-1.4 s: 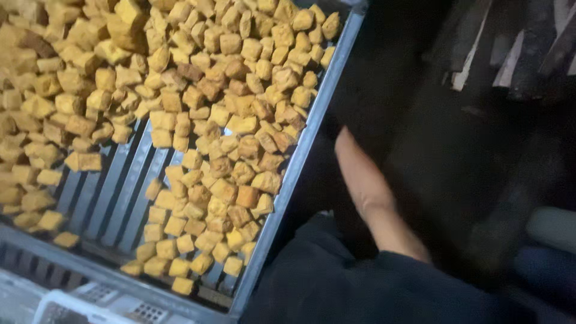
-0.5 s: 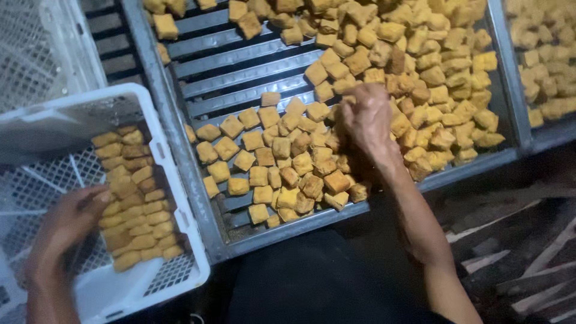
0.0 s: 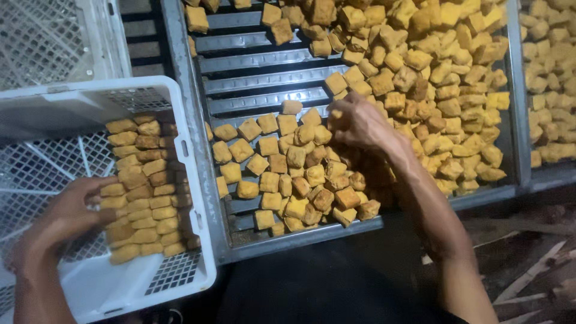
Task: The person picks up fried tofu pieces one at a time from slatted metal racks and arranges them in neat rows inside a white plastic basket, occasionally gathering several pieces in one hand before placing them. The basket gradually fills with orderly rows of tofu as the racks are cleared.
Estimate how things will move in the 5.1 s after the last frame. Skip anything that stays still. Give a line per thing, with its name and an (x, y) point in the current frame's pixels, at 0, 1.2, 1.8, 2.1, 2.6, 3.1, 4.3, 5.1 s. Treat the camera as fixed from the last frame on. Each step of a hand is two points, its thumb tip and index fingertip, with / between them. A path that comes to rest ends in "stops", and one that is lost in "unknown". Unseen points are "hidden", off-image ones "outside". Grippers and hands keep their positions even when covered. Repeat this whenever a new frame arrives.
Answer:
bunch of fried tofu cubes: (338, 115) (328, 81) (314, 99) (315, 93) (289, 99) (200, 98) (106, 128) (94, 161)
left hand: (121, 212)/(115, 183) (127, 200)/(109, 175) (129, 197)/(109, 174) (128, 198)/(109, 173) (128, 194)/(107, 170) (116, 180)/(119, 164) (86, 116)/(87, 105) (47, 165)/(38, 164)
right hand: (339, 128)/(332, 109) (318, 98)/(325, 61) (305, 120)/(312, 80) (299, 112)/(314, 69) (285, 123)/(284, 75) (193, 143)/(184, 60) (110, 128)/(115, 118) (308, 122)/(313, 107)

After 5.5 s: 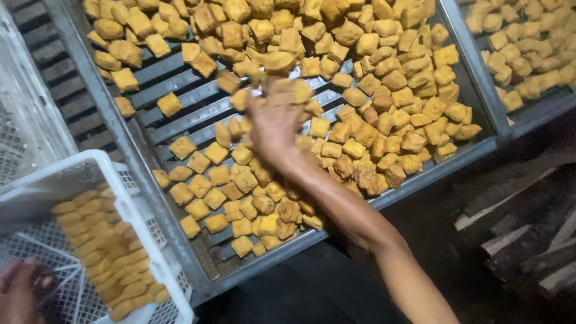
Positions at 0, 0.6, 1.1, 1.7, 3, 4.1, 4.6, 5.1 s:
bunch of fried tofu cubes: hidden (302, 102) (292, 60) (288, 66) (271, 24) (261, 65) (264, 74) (260, 87)
left hand: (36, 255)/(25, 253) (52, 258)/(36, 260) (61, 259)/(48, 263) (63, 260)/(42, 261) (66, 264)/(42, 267) (71, 259)/(46, 262) (105, 261)/(85, 255) (85, 251)/(58, 246)
right hand: (260, 127)/(258, 93) (307, 108)/(302, 93) (295, 71)/(285, 53) (284, 77)/(283, 50) (260, 47)/outside (265, 86)/(252, 49) (264, 102)/(261, 47) (248, 120)/(264, 45)

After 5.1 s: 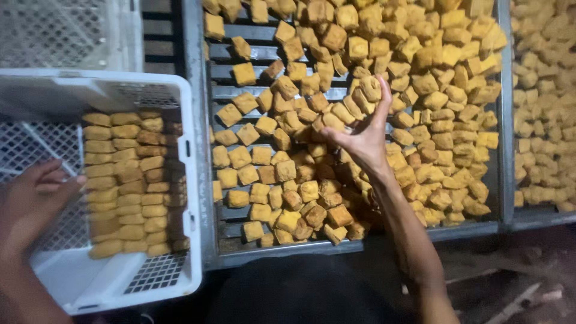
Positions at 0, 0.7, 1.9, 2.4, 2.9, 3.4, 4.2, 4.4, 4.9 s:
bunch of fried tofu cubes: (348, 108) (14, 168) (76, 219) stops
bunch of fried tofu cubes: hidden hidden hidden (281, 146) (260, 127) (258, 116) (242, 92) (244, 84) (230, 52)
left hand: (85, 182)/(55, 165) (66, 219)/(48, 200) (77, 209)/(76, 185) (80, 202)/(75, 185) (90, 203)/(86, 185) stops
right hand: (321, 130)/(374, 76) (59, 203)/(25, 150) (190, 155)/(180, 138) (285, 148)/(284, 134) (269, 130)/(258, 109) (256, 122)/(254, 97) (243, 109)/(236, 74) (261, 101)/(242, 65) (240, 69)/(229, 25)

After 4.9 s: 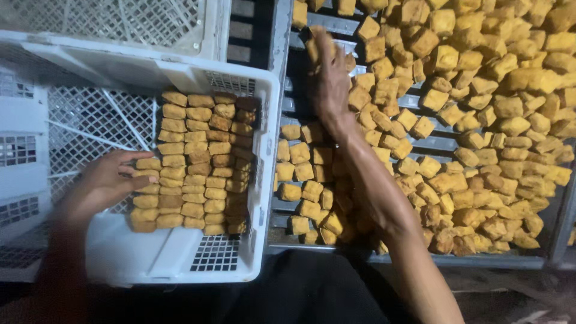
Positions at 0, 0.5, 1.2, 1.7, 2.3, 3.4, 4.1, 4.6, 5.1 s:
bunch of fried tofu cubes: (316, 50) (317, 124) (285, 125) (131, 99) (145, 120) stops
bunch of fried tofu cubes: hidden hidden hidden hidden hidden (395, 99) (374, 56) (381, 88) (362, 112)
left hand: (156, 180)/(151, 159) (156, 180)/(153, 157) (150, 159)/(139, 128) (158, 132)/(150, 119) (158, 131)/(152, 103) (89, 164)/(56, 151) (89, 166)/(58, 153) (97, 164)/(64, 148) (98, 158)/(66, 142)
right hand: (314, 64)/(320, 20) (307, 129)/(329, 95) (263, 152)/(320, 70) (131, 105)/(145, 82) (271, 87)/(280, 79) (389, 108)/(391, 94) (367, 74)/(380, 40) (363, 108)/(383, 68) (362, 126)/(357, 102)

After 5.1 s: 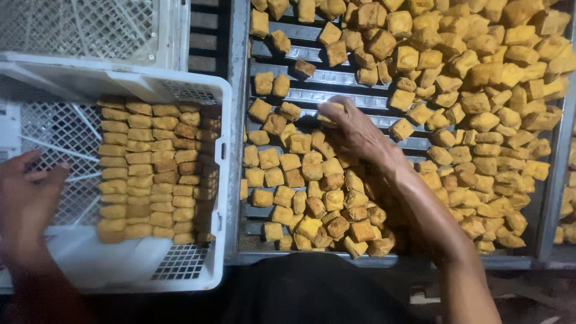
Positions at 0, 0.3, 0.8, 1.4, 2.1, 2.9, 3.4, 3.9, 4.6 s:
bunch of fried tofu cubes: (329, 114) (324, 100) (289, 97) (290, 94) (45, 148) (89, 205) (82, 205) stops
bunch of fried tofu cubes: hidden hidden hidden hidden hidden hidden hidden (289, 137) (303, 126)
left hand: (66, 170)/(34, 155) (65, 170)/(33, 155) (66, 167)/(37, 156) (77, 155)/(46, 134) (85, 189)/(81, 174) (96, 201)/(104, 167) (86, 180)/(84, 169) (91, 189)/(80, 164) (93, 193)/(79, 159)
right hand: (331, 128)/(322, 103) (311, 121)/(324, 79) (290, 120)/(286, 79) (276, 126)/(317, 40) (63, 170)/(68, 134) (74, 184)/(79, 170) (343, 133)/(347, 125) (298, 158)/(285, 146) (294, 130)/(290, 101)

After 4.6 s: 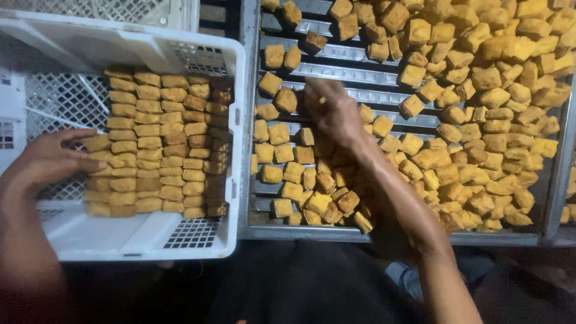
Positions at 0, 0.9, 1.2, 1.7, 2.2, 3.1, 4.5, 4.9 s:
bunch of fried tofu cubes: (317, 102) (285, 115) (294, 122) (287, 133) (300, 117) (84, 90) hidden hidden
left hand: (105, 170)/(90, 136) (106, 156)/(95, 133) (100, 153)/(99, 133) (106, 154)/(101, 132) (108, 139)/(112, 130) (98, 128)/(107, 136) unknown
right hand: (307, 107)/(305, 75) (283, 135)/(276, 95) (286, 146)/(290, 93) (284, 157)/(282, 128) (285, 150)/(319, 71) (67, 100)/(87, 82) (160, 136)/(172, 109) (353, 171)/(402, 173)

